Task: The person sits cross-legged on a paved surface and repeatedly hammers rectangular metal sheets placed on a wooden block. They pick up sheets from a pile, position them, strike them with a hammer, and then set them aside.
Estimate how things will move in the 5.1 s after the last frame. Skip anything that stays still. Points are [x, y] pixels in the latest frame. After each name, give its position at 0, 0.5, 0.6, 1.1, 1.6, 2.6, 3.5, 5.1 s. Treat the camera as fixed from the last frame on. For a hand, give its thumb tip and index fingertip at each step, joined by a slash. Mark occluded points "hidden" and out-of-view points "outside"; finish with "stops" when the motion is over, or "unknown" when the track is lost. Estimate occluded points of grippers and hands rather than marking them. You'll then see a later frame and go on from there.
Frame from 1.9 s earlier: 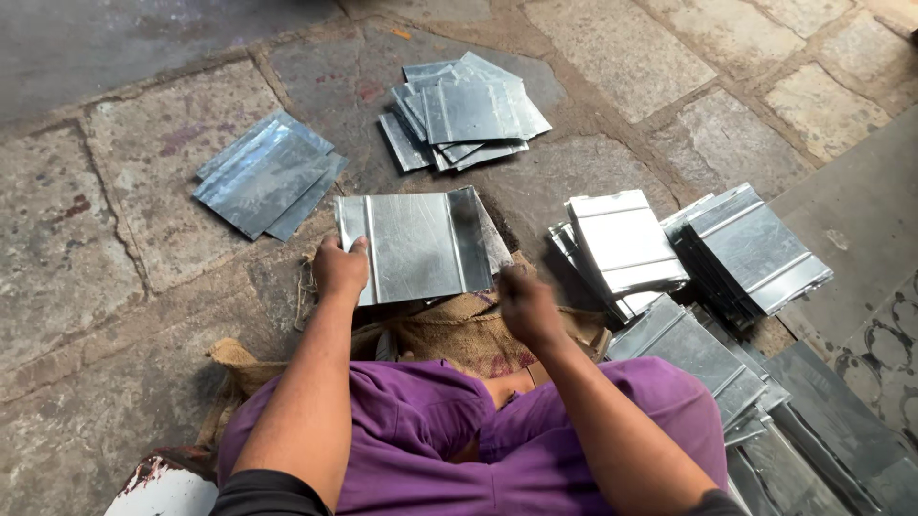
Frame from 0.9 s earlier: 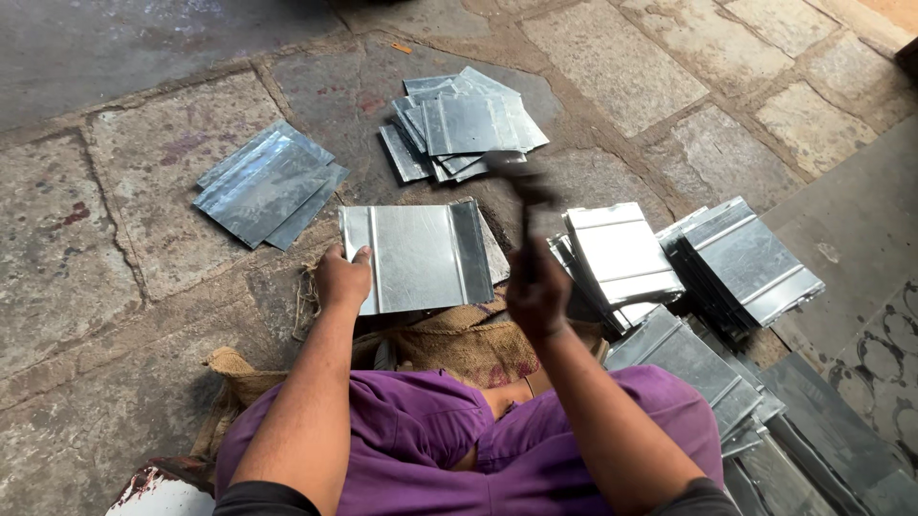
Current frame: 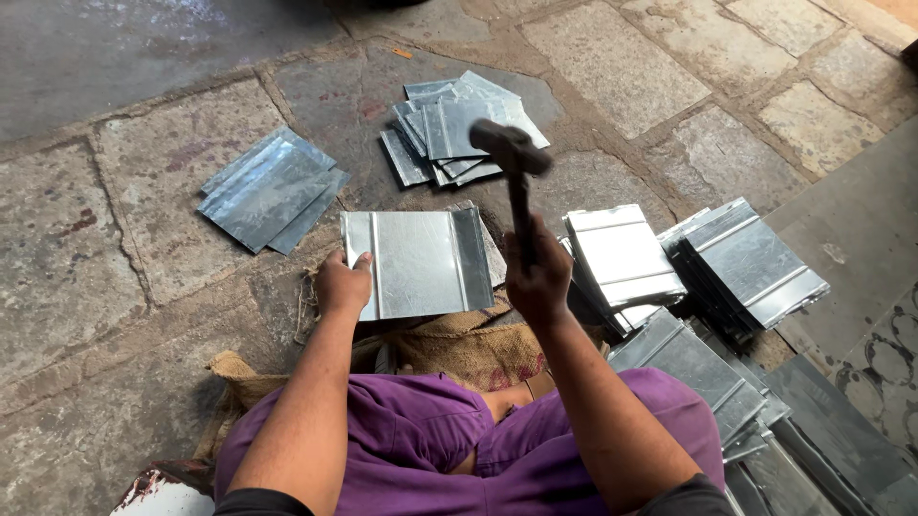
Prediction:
ball-peen hammer: [518, 183] [491, 207] [474, 220] [659, 141] [552, 192] [520, 245] [541, 190] [597, 257]
right hand: [511, 242]/[513, 231] [494, 250]/[495, 240] [486, 255]/[487, 244] [613, 240]/[608, 227] [554, 249]/[549, 250] [523, 282]/[523, 273] [557, 252]/[543, 270] [549, 299]/[552, 304]

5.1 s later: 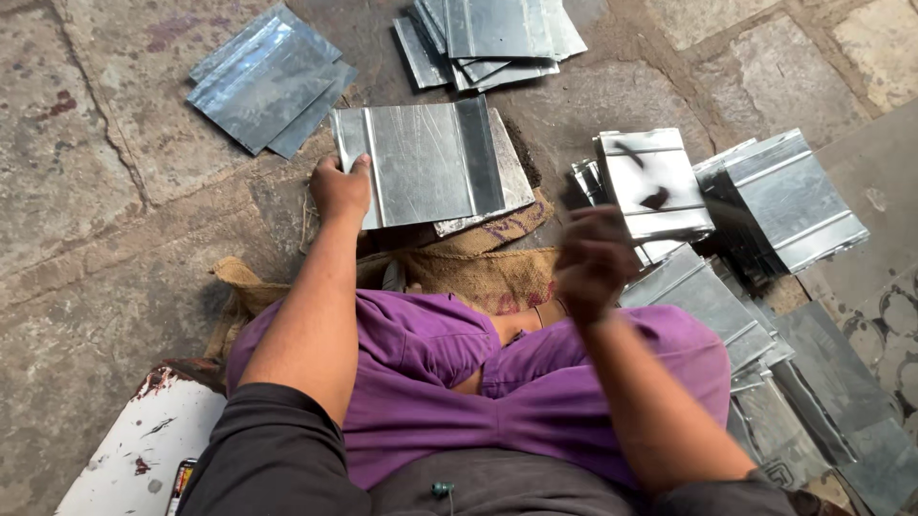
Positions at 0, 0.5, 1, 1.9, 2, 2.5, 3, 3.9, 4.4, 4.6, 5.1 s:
ball-peen hammer: [638, 193] [854, 228] [715, 97] [588, 204] [506, 219] [509, 211] [502, 201] [498, 198] [496, 187] [523, 178] [545, 169]
right hand: [574, 238]/[577, 244] [760, 243]/[750, 213] [673, 209]/[641, 207] [574, 255]/[568, 253] [532, 255]/[529, 251] [524, 248]/[525, 243] [524, 226]/[521, 222] [515, 231]/[517, 232] [516, 221]/[518, 220] [527, 220]/[521, 217] [553, 206]/[536, 219]

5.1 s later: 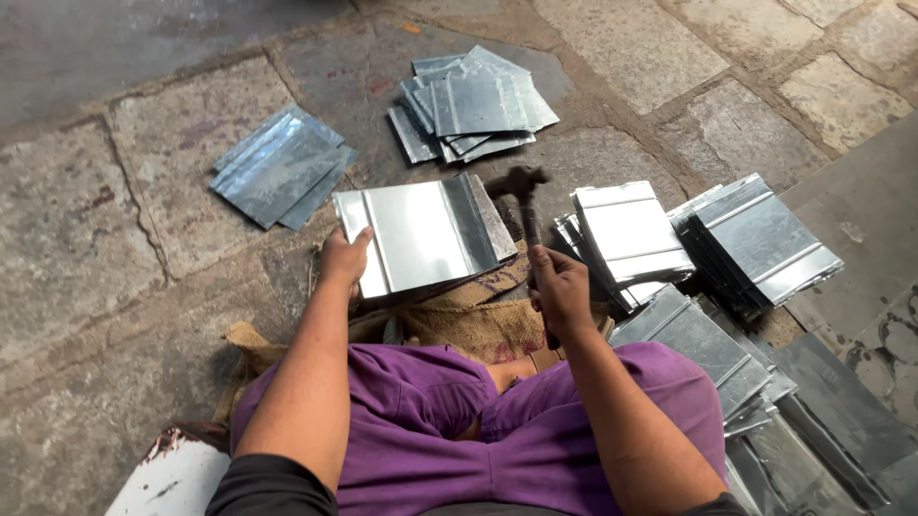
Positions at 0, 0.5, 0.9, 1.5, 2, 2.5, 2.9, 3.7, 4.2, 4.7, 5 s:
ball-peen hammer: [528, 218] [576, 210] [559, 207] [794, 230] [520, 233] [489, 251] [792, 292] [503, 250] [536, 249] [803, 296] [506, 203]
ribbed metal sheet: [416, 235] [428, 244] [419, 242] [401, 228] [402, 223] [400, 226] [412, 230] [410, 223] [413, 233] stops
left hand: [370, 227]/[362, 231] [345, 261]/[388, 223] [351, 240]/[343, 255] [351, 227]/[339, 249] [377, 226]/[337, 249] [378, 226]/[340, 248] [388, 228]/[347, 247] [384, 226]/[346, 245] [383, 233]/[353, 256] [380, 232]/[348, 254] [380, 233]/[345, 251]
right hand: [538, 250]/[525, 263] [575, 239]/[555, 252] [554, 245]/[542, 256] [720, 286]/[703, 246] [532, 278]/[529, 270] [513, 282]/[510, 281] [604, 282]/[591, 277] [523, 283]/[521, 288] [537, 286]/[533, 284] [610, 268]/[593, 258] [530, 260]/[526, 257]

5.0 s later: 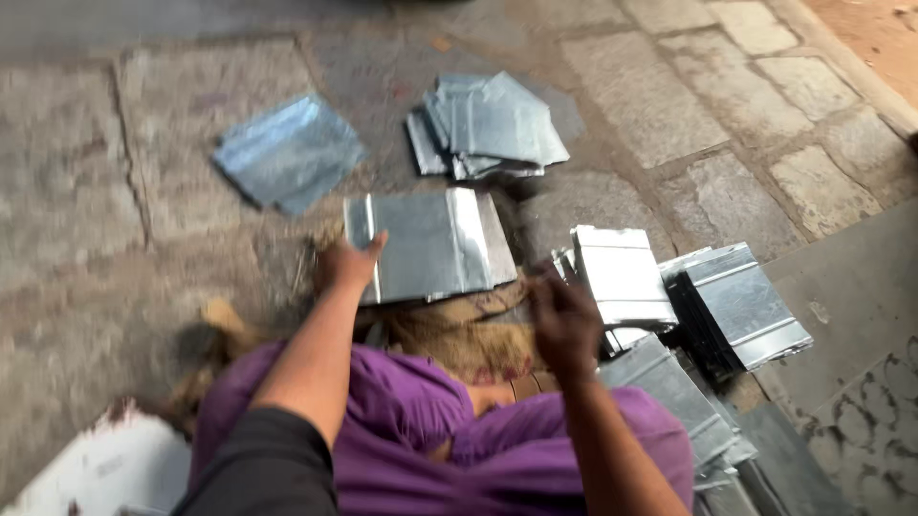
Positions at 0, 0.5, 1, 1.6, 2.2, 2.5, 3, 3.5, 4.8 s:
ball-peen hammer: [526, 229] [496, 264] [541, 261] [528, 258] [514, 247] [617, 175] [524, 195] [489, 217] [536, 205]
ribbed metal sheet: [419, 245] [420, 242] [418, 245] [415, 252] [412, 252] [411, 251] [411, 250] [411, 258] [410, 264]
left hand: [388, 234]/[347, 245] [387, 234]/[350, 248] [386, 237]/[346, 248] [385, 242]/[343, 254] [380, 242]/[344, 259] [380, 243]/[342, 257] [379, 241]/[341, 257] [380, 242]/[339, 255] [376, 251]/[338, 263]
right hand: [540, 288]/[535, 284] [517, 293]/[513, 298] [525, 285]/[521, 275] [524, 293]/[520, 286] [522, 290]/[518, 293] [589, 254]/[576, 251] [534, 260]/[530, 263] [506, 270]/[508, 263] [517, 258]/[516, 251]

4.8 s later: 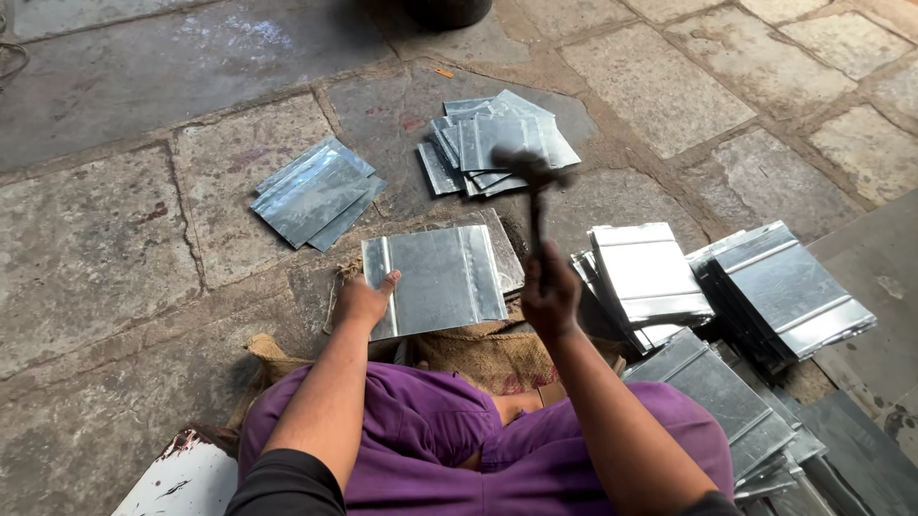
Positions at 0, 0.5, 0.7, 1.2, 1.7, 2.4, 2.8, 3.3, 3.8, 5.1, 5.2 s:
ball-peen hammer: [536, 208] [546, 187] [483, 239] [526, 229] [504, 248] [535, 208] [509, 243] [537, 228] [520, 281] [575, 253] [597, 245]
ribbed metal sheet: [433, 281] [435, 285] [430, 282] [434, 285] [433, 282] [430, 272] [428, 272] [420, 256] [419, 254] [434, 272] [426, 266]
left hand: [399, 273]/[367, 290] [398, 274]/[368, 291] [396, 274]/[370, 291] [398, 273]/[367, 288] [395, 271]/[371, 283] [389, 264]/[362, 267] [387, 257]/[361, 272] [378, 251]/[357, 269] [363, 250]/[360, 271] [397, 263]/[366, 263] [388, 260]/[367, 267]
right hand: [525, 262]/[523, 255] [534, 252]/[531, 247] [499, 262]/[502, 252] [533, 269]/[533, 260] [523, 276]/[523, 273] [539, 275]/[539, 267] [527, 291]/[530, 279] [540, 288]/[539, 284] [541, 318]/[543, 312] [571, 278]/[581, 259] [595, 276]/[601, 254]

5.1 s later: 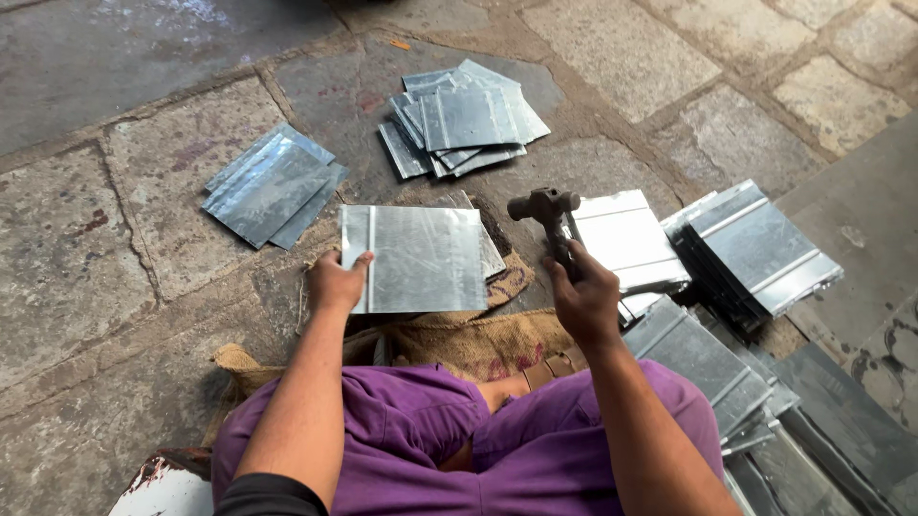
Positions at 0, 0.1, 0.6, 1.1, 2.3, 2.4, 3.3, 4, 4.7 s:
ball-peen hammer: [556, 234] [579, 225] [500, 237] [499, 222] [490, 217] [476, 214] [473, 258] [522, 246] [562, 232]
ribbed metal sheet: [412, 259] [403, 255] [400, 258] [406, 262] [408, 270] [407, 268] [397, 251] [403, 243] [432, 243]
left hand: [372, 254]/[340, 256] [362, 251]/[340, 260] [360, 250]/[332, 261] [368, 257]/[341, 266] [367, 264]/[340, 273] [365, 262]/[338, 270] [351, 256]/[333, 271] [351, 245]/[344, 248] [502, 274]/[476, 233]
right hand: [554, 260]/[564, 240] [579, 258]/[584, 234] [507, 266]/[511, 250] [506, 255]/[510, 238] [496, 234]/[493, 230] [482, 238]/[484, 230] [489, 278]/[488, 255] [525, 274]/[543, 261] [560, 255]/[561, 262]

